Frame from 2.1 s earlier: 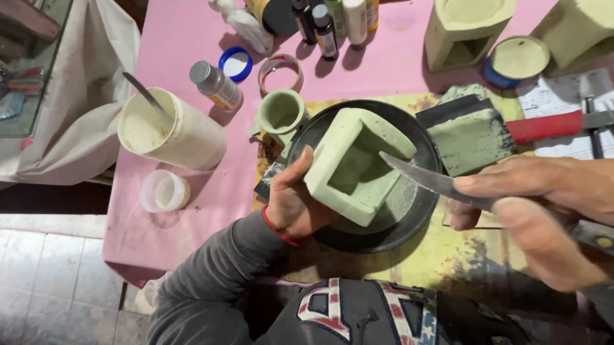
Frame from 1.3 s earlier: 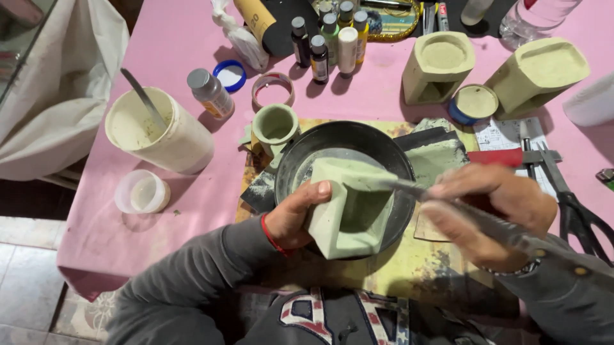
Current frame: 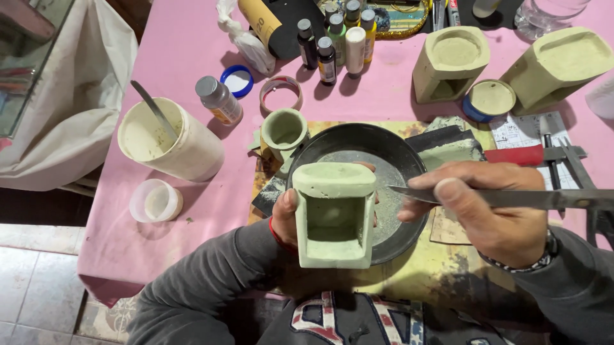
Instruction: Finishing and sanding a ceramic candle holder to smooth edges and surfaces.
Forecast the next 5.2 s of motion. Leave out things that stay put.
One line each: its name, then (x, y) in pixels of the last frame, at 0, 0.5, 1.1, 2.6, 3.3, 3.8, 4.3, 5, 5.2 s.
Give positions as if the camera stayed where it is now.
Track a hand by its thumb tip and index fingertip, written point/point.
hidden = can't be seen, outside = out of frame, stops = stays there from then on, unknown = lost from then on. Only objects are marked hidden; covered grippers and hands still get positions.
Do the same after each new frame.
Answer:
pale green square ceramic candle holder: (335, 216) (341, 214) (357, 221) (356, 222) (350, 214) stops
serrated knife with wooden handle: (523, 198) (519, 183) (537, 176) (501, 193) (455, 271) (438, 271) stops
left hand: (288, 193)/(369, 171) (294, 202)/(368, 165) (319, 204)/(379, 173) (338, 224)/(359, 173) (330, 223)/(348, 175) (340, 229)/(353, 185) (339, 233)/(356, 191) (340, 225)/(351, 180) (341, 225)/(354, 186)
right hand: (445, 189)/(419, 185) (440, 187)/(421, 192) (446, 178)/(429, 190) (411, 177)/(406, 193) (414, 222)/(418, 212) (397, 213)/(407, 205) (392, 229)/(407, 211) (391, 213)/(401, 200) (384, 220)/(390, 206)

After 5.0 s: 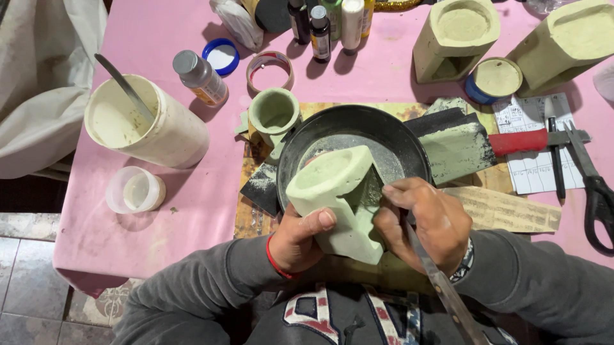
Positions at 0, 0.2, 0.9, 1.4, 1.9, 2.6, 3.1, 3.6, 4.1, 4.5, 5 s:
serrated knife with wooden handle: (432, 270) (434, 266) (437, 266) (434, 264) (433, 268) (436, 270) (432, 267) (440, 265) (440, 271) (441, 266) (442, 261)
left hand: (329, 216)/(341, 164) (329, 215)/(344, 171) (327, 222)/(342, 173) (323, 217)/(339, 165) (319, 216)/(343, 179) (318, 219)/(338, 170) (319, 216)/(339, 169) (319, 216)/(341, 170) (321, 223)/(337, 164) (321, 220)/(333, 157) (328, 224)/(336, 157)
right hand: (384, 201)/(396, 188) (376, 209)/(384, 195) (378, 208)/(388, 192) (374, 210)/(382, 190) (380, 208)/(391, 194) (377, 212)/(386, 194) (374, 211)/(381, 193) (369, 217)/(380, 204) (370, 216)/(383, 199) (370, 213)/(377, 195) (369, 216)/(374, 200)

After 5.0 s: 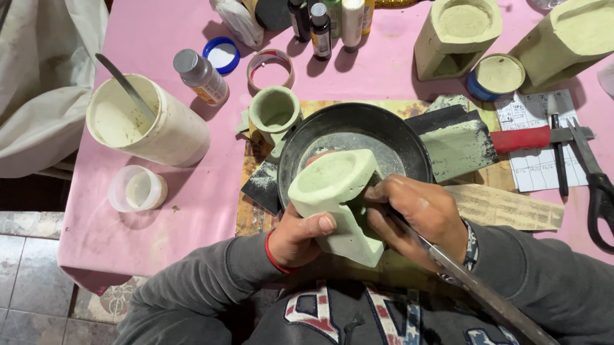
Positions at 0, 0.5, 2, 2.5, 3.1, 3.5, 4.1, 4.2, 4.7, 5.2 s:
serrated knife with wooden handle: (443, 259) (446, 260) (445, 259) (449, 259) (446, 261) (446, 259) (449, 258) (454, 265) (445, 265) (461, 264)
left hand: (328, 221)/(336, 155) (326, 220)/(336, 156) (326, 220)/(338, 157) (330, 223)/(342, 157) (331, 218)/(345, 159) (330, 225)/(344, 157) (325, 224)/(340, 154) (315, 221)/(336, 152) (313, 215)/(334, 154) (309, 216)/(335, 151)
right hand: (370, 213)/(374, 198) (370, 215)/(372, 198) (375, 203)/(379, 189) (367, 210)/(379, 201) (367, 218)/(375, 206) (368, 213)/(380, 204) (369, 215)/(379, 204) (376, 211)/(389, 203) (377, 203)/(394, 198) (382, 207)/(394, 190)

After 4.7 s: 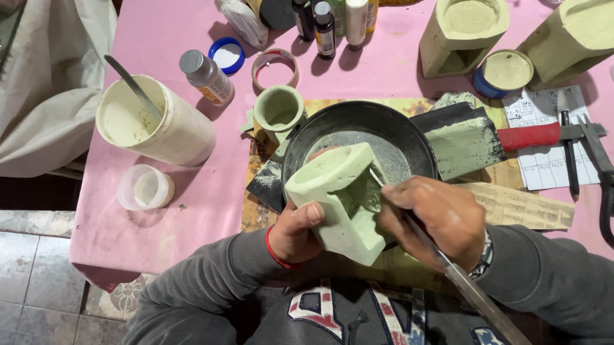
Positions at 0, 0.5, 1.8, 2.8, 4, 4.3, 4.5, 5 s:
pale green square ceramic candle holder: (339, 201) (337, 201) (335, 211) (341, 213) (341, 206) (336, 197) (335, 193) (349, 182)
serrated knife with wooden handle: (449, 265) (465, 264) (520, 231) (543, 174) (525, 213) (507, 211) (497, 222) (486, 208)
left hand: (317, 214)/(339, 154) (312, 216)/(340, 151) (277, 184)/(361, 158) (291, 179)/(374, 164) (297, 193)/(353, 160) (292, 199)/(341, 142) (300, 210)/(334, 137) (334, 224)/(337, 134)
right hand: (380, 203)/(398, 198) (385, 206)/(398, 189) (428, 198)/(432, 191) (449, 170)/(454, 178) (425, 191)/(420, 180) (414, 213)/(403, 186) (404, 222)/(385, 209) (394, 209)/(403, 211)

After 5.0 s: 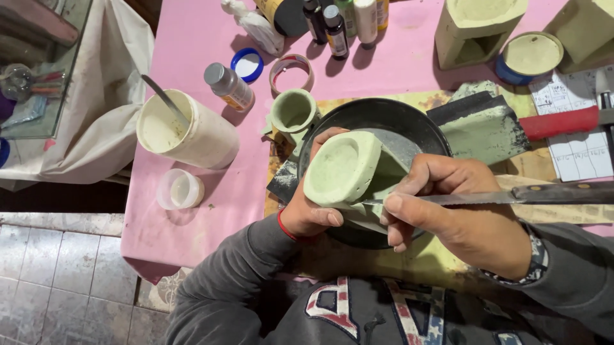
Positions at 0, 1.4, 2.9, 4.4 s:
pale green square ceramic candle holder: (355, 176) (357, 203) (348, 194) (339, 192)
serrated knife with wooden handle: (494, 197) (514, 218) (436, 204) (521, 210)
left hand: (338, 217)/(345, 129) (297, 173)/(369, 153) (262, 154)/(366, 163) (326, 222)/(354, 179)
right hand: (399, 201)/(408, 204) (428, 215)/(420, 199) (387, 228)/(372, 140) (430, 213)/(443, 200)

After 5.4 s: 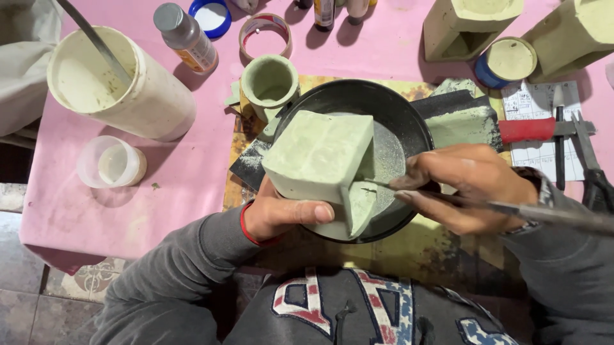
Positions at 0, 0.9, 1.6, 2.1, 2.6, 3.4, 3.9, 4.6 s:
serrated knife with wooden handle: (508, 209) (474, 233) (472, 226) (504, 222) (471, 221) (466, 231) (467, 227) (496, 207)
left hand: (321, 213)/(341, 150) (333, 223)/(354, 147) (332, 211)/(349, 147) (327, 212)/(344, 147) (330, 212)/(348, 146) (327, 215)/(348, 150) (329, 214)/(347, 145) (322, 207)/(343, 151)
right hand: (406, 200)/(407, 191) (387, 202)/(409, 196) (391, 205)/(400, 192) (399, 214)/(401, 199) (378, 191)/(406, 189) (375, 200)/(397, 198) (371, 200)/(399, 200) (373, 195)/(393, 196)

